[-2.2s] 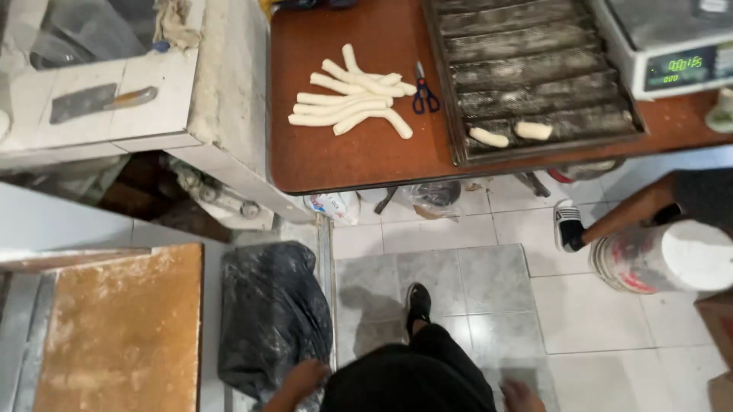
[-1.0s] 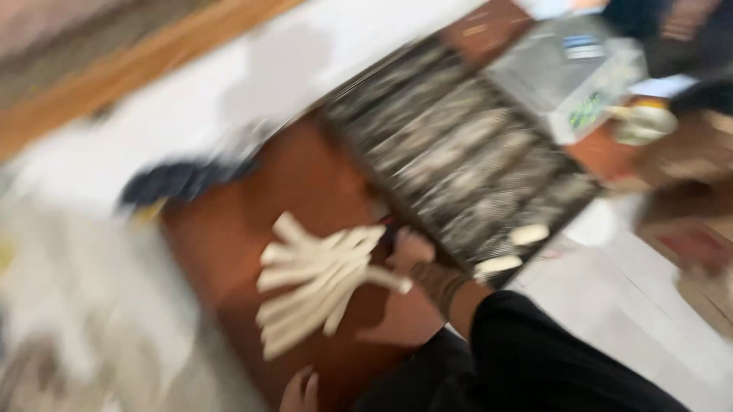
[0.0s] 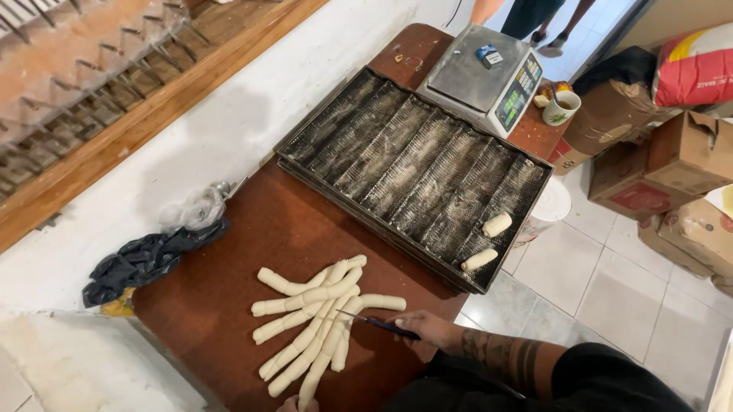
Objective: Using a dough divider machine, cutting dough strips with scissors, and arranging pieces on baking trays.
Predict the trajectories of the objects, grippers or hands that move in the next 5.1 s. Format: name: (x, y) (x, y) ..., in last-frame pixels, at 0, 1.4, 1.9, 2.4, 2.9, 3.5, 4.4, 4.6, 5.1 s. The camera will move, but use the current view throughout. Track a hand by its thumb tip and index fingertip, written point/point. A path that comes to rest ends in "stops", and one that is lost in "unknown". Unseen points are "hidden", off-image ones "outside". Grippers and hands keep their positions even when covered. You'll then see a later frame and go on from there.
blue-handled scissors: (384, 325) (370, 377) (362, 370) (396, 348) (374, 343) (402, 352) (411, 323) (423, 323) (407, 336)
rolled dough strip: (340, 322) (347, 326) (352, 321) (364, 309) (361, 310) (360, 311) (363, 307) (369, 308) (369, 308)
left hand: (300, 387)/(296, 373) (322, 402)/(304, 394) (333, 387)/(322, 379) (351, 352)/(334, 352) (353, 349)/(339, 350) (348, 377)/(332, 368) (361, 340)/(346, 323) (364, 331)/(352, 323) (365, 337)/(350, 325)
right hand: (397, 323)/(386, 325) (380, 391)/(380, 389) (363, 379)/(366, 383) (403, 358)/(400, 361) (378, 341)/(387, 354) (408, 366)/(407, 361) (418, 342)/(418, 333) (428, 342)/(425, 330) (410, 346)/(407, 347)

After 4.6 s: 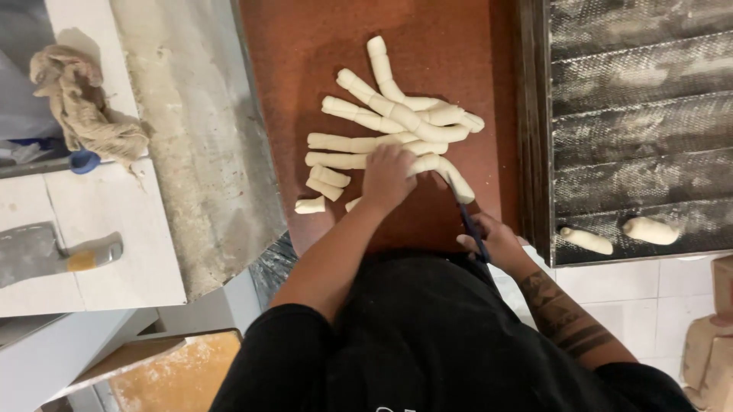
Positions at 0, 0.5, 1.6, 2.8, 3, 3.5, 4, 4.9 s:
blue-handled scissors: (467, 221) (444, 217) (445, 234) (369, 204) (354, 191) (373, 198) (392, 201) (432, 189)
rolled dough strip: (436, 164) (437, 164) (444, 186) hidden hidden hidden hidden hidden
rolled dough strip: (355, 161) (355, 161) (355, 161) (378, 156) (375, 153) (389, 152) (395, 150) (417, 153)
left hand: (413, 178)/(411, 162) (409, 183)/(408, 163) (405, 214)/(410, 195) (329, 165)/(314, 152) (330, 163)/(321, 155) (332, 174)/(330, 163) (359, 170)/(354, 166) (392, 176)/(388, 165)
right hand: (456, 239)/(463, 227) (440, 228)/(435, 224) (440, 253)/(439, 248) (377, 205)/(368, 223) (360, 191)/(354, 214) (368, 215)/(372, 216) (391, 208)/(387, 220) (420, 202)/(427, 204)

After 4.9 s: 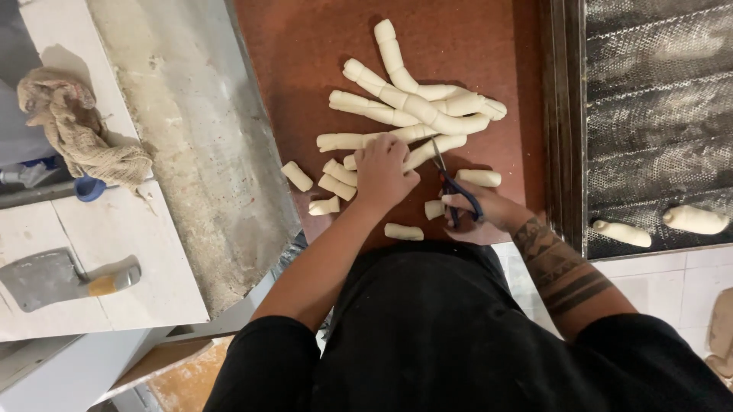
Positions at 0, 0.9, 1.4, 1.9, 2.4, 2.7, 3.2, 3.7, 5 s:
blue-handled scissors: (450, 185) (452, 185) (396, 187) (371, 168) (408, 184) (411, 171) (470, 203) (425, 190) (382, 155)
rolled dough strip: (372, 140) (372, 140) (382, 138) (383, 137) (400, 134) (400, 134) (428, 136) (402, 150) hidden
left hand: (407, 173)/(402, 162) (411, 187)/(413, 168) (340, 152)/(337, 129) (345, 154)/(336, 138) (380, 146)/(379, 130) (370, 148)/(367, 135) (423, 159)/(413, 147) (379, 164)/(382, 146) (358, 131)/(347, 117)
right hand: (439, 201)/(445, 202) (447, 203)/(453, 200) (394, 196)/(389, 203) (365, 181)/(370, 191) (399, 194)/(397, 197) (401, 185)/(408, 191) (455, 223)/(460, 217) (425, 205)/(418, 206) (386, 160)/(370, 179)

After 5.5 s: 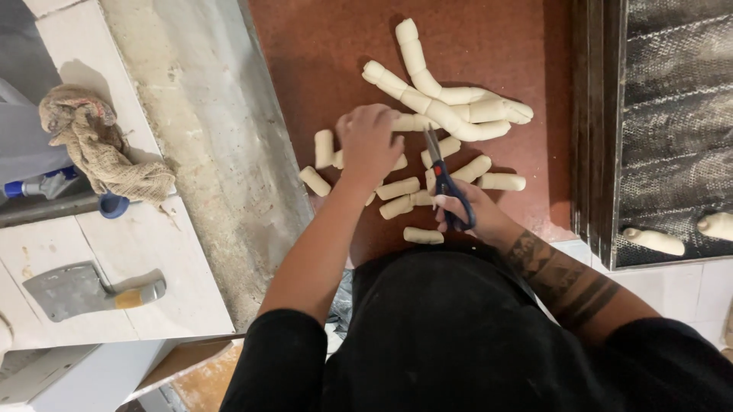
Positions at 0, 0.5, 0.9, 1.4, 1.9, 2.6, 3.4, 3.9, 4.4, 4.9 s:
blue-handled scissors: (442, 177) (442, 173) (441, 166) (464, 171) (510, 187) (523, 194) (446, 190) (521, 188) (521, 184) (515, 187)
rolled dough strip: (412, 122) (424, 135) (420, 137) (482, 115) (472, 108) (463, 135) (440, 158) hidden hidden hidden
rolled dough strip: (435, 110) (435, 110) (435, 110) (435, 110) (435, 110) (435, 110) (435, 110) (435, 110) (435, 110) (452, 118)
left hand: (397, 138)/(394, 116) (409, 154)/(407, 134) (407, 158)/(403, 140) (411, 153)/(402, 139) (459, 124)/(447, 111) (433, 134)/(422, 122) (420, 166)/(404, 157) (447, 177)/(441, 156) (418, 149)/(409, 123) (378, 97)/(384, 69)
right hand: (431, 196)/(433, 202) (441, 184)/(433, 181) (443, 172)/(435, 178) (453, 190)/(461, 190) (492, 204)/(487, 210) (516, 221)/(494, 201) (451, 195)/(438, 213) (503, 196)/(502, 199) (502, 201)/(501, 196) (496, 200)/(496, 193)

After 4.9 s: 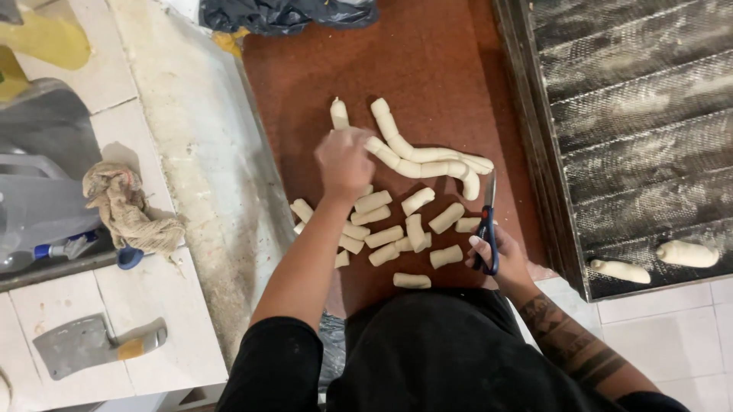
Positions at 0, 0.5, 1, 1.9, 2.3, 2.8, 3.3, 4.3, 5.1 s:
blue-handled scissors: (487, 225) (400, 220) (431, 222) (455, 228) (456, 212) (488, 215) (426, 218) (432, 220) (456, 211)
rolled dough strip: (421, 169) (426, 173) (435, 169) (445, 174) (454, 182) hidden hidden hidden hidden
rolled dough strip: (413, 154) (413, 154) (413, 154) (413, 154) (413, 154) (419, 151) (424, 153) (433, 157) (458, 156)
left hand: (362, 158)/(365, 135) (387, 195)/(377, 180) (379, 184)/(372, 161) (412, 189)/(411, 171) (432, 191)/(434, 179) (395, 148)/(400, 124) (377, 166)/(373, 145) (398, 172)/(396, 157) (424, 170)/(427, 148)
right hand: (471, 238)/(472, 232) (403, 225)/(385, 232) (421, 238)/(425, 239) (449, 240)/(452, 246) (452, 220)/(446, 219) (472, 229)/(474, 229) (426, 228)/(413, 225) (430, 227)/(422, 229) (448, 216)/(441, 220)

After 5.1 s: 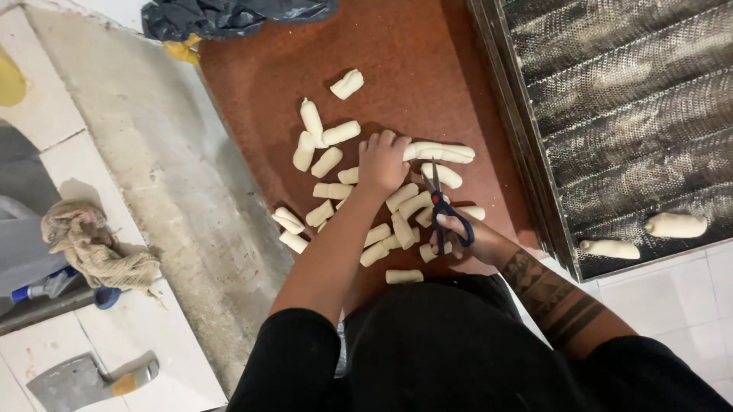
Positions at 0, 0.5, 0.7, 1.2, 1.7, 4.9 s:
blue-handled scissors: (440, 206) (436, 182) (437, 179) (479, 181) (491, 196) (696, 192)
left hand: (405, 164)/(406, 141) (407, 167)/(409, 147) (408, 167)/(413, 146) (390, 151)/(387, 134) (430, 153)/(433, 126) (609, 247)/(608, 223)
right hand: (431, 214)/(426, 216) (431, 187)/(417, 203) (433, 185)/(419, 212) (457, 187)/(465, 178) (475, 204)/(478, 197) (732, 331)/(723, 319)

